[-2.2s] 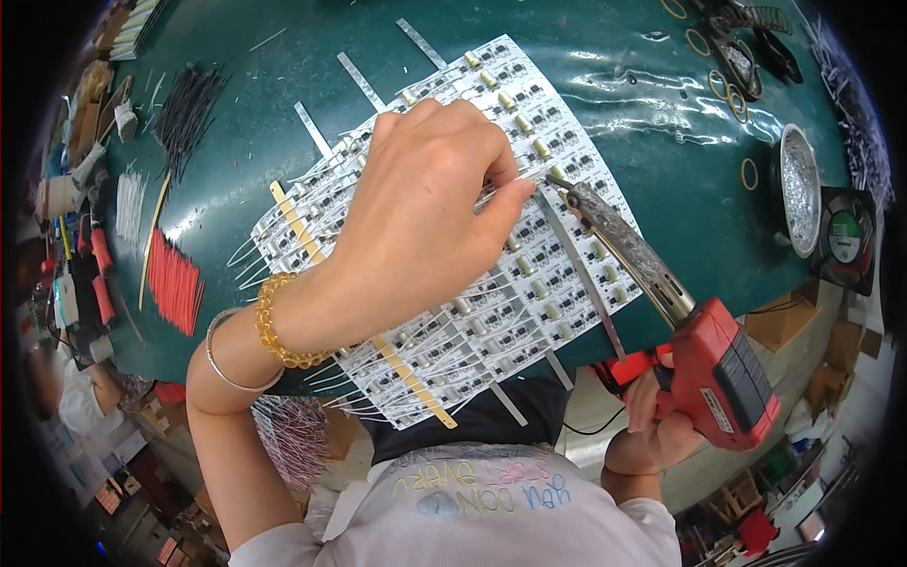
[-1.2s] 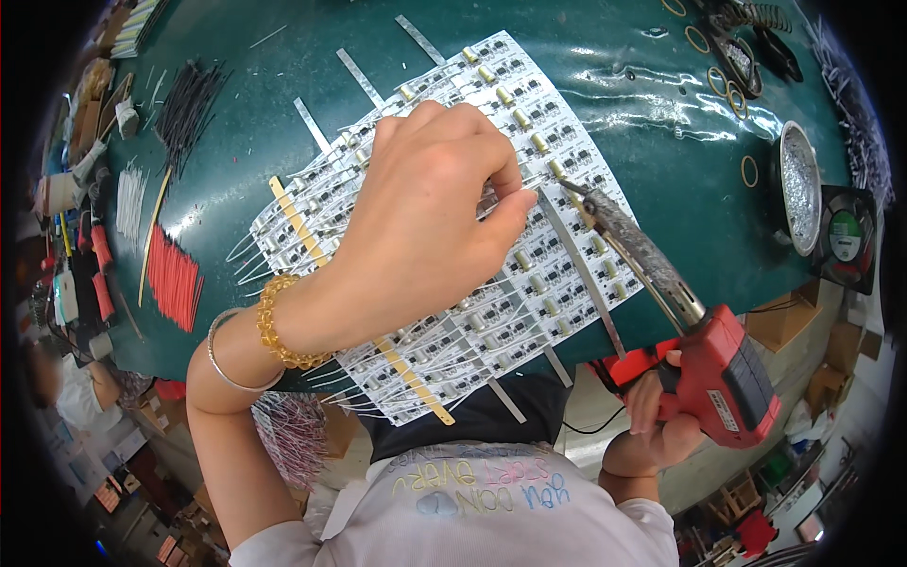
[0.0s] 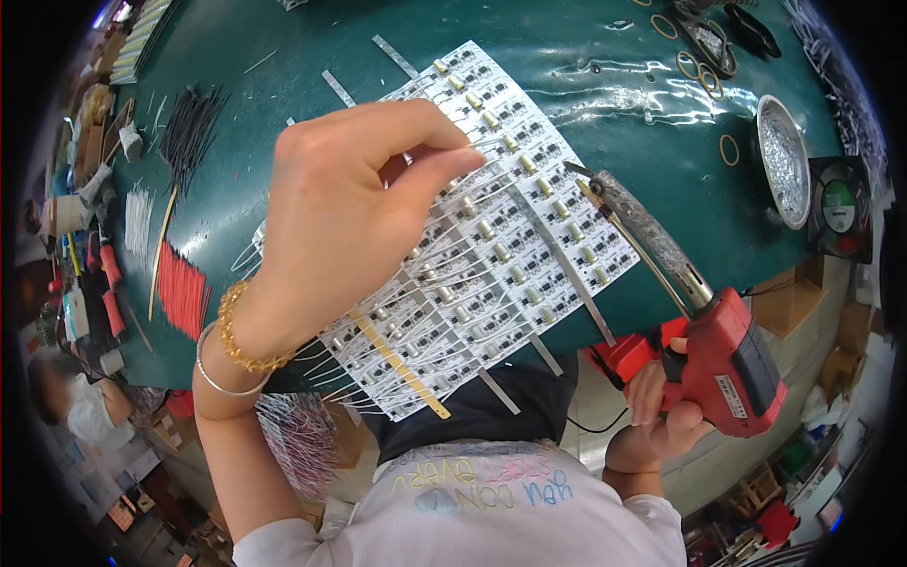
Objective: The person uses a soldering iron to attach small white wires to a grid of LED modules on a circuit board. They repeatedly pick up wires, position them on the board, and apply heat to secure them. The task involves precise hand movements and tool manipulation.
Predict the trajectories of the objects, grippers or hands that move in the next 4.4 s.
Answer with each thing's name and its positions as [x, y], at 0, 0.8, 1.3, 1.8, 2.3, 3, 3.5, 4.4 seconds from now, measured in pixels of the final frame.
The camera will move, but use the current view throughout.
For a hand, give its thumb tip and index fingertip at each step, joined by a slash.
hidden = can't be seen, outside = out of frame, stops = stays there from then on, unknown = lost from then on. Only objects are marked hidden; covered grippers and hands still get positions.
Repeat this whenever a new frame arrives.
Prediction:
red soldering gun: [720, 326] [691, 335] [709, 337] [718, 347] [702, 345] [714, 348] [721, 353] [709, 359]
thin white wires: [485, 153] [486, 210] [485, 216] hidden hidden hidden [504, 214] [501, 238]
left hand: [464, 168]/[454, 162] [505, 205]/[483, 205] [502, 202]/[485, 203] [509, 221]/[495, 223] [514, 216]/[491, 226] [517, 212]/[492, 223] [477, 222]/[460, 226] [518, 225]/[496, 230]
right hand: [696, 421]/[677, 327] [673, 432]/[655, 349] [682, 432]/[667, 341] [692, 441]/[678, 347] [680, 438]/[661, 355] [682, 435]/[668, 354] [692, 444]/[679, 352] [676, 447]/[665, 359]

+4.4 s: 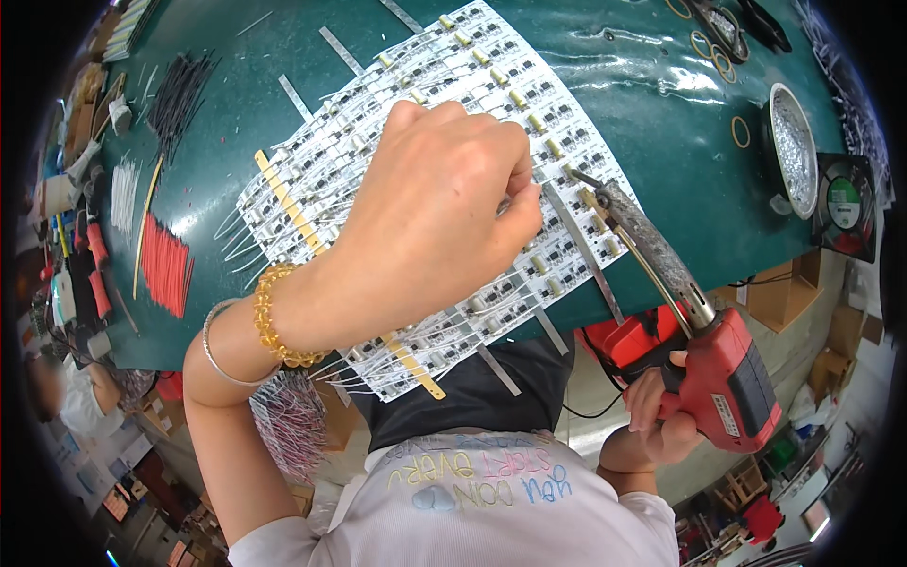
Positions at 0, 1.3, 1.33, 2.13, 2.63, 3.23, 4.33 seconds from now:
red soldering gun: [719, 343] [695, 347] [695, 347] [740, 321] [743, 331] [725, 369] [743, 354]
single white wire: [255, 23] [255, 23] [255, 23] hidden hidden [546, 213] [543, 211]
left hand: [524, 190]/[501, 194] [541, 196]/[519, 199] [541, 196]/[520, 200] [297, 57]/[297, 42] [260, 10]/[255, 6] [532, 214]/[531, 210] [535, 213]/[533, 206]
right hand: [685, 434]/[672, 342] [669, 435]/[657, 357] [669, 434]/[658, 356] [714, 403]/[699, 324] [710, 418]/[697, 333] [700, 451]/[681, 360] [704, 437]/[697, 334]

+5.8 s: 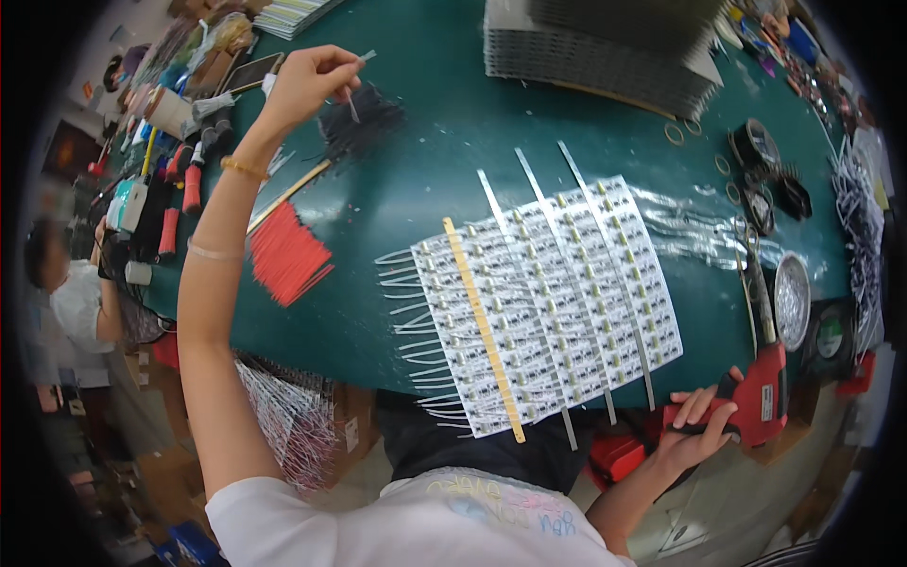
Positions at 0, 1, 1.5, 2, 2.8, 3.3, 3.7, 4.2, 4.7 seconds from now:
red soldering gun: [767, 366] [712, 466] [688, 459] [703, 459] [688, 463] [715, 486] [711, 472] [688, 469] [686, 475]
thin white wires: [354, 78] [623, 341] [625, 337] [629, 334] [615, 351] [620, 340] hidden hidden hidden
left hand: [353, 70]/[358, 67] [605, 341]/[612, 341] [602, 338]/[610, 338] [607, 338]/[612, 338] [617, 345]/[616, 345] [618, 341]/[615, 340] [629, 350]/[627, 350] stops
right hand: [738, 405]/[736, 365] [688, 521]/[680, 456] [663, 500]/[654, 483] [677, 514]/[674, 450] [661, 515]/[665, 466] [663, 516]/[685, 472] [683, 526]/[689, 460] [662, 517]/[660, 479] [656, 520]/[658, 476]

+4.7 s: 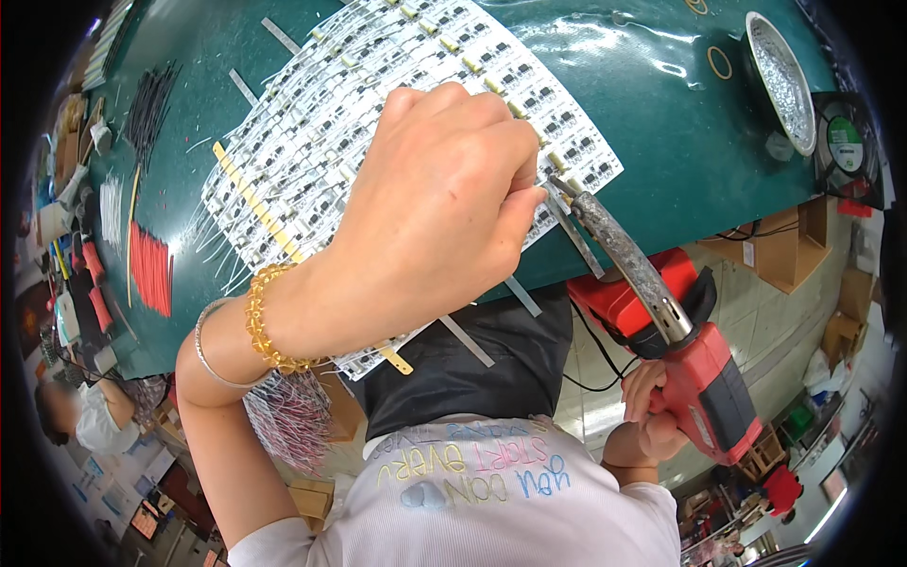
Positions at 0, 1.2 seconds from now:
red soldering gun: [694, 357] [749, 306]
left hand: [524, 190]/[505, 189] [202, 148]/[201, 136]
right hand: [658, 438]/[658, 357] [712, 389]/[706, 301]

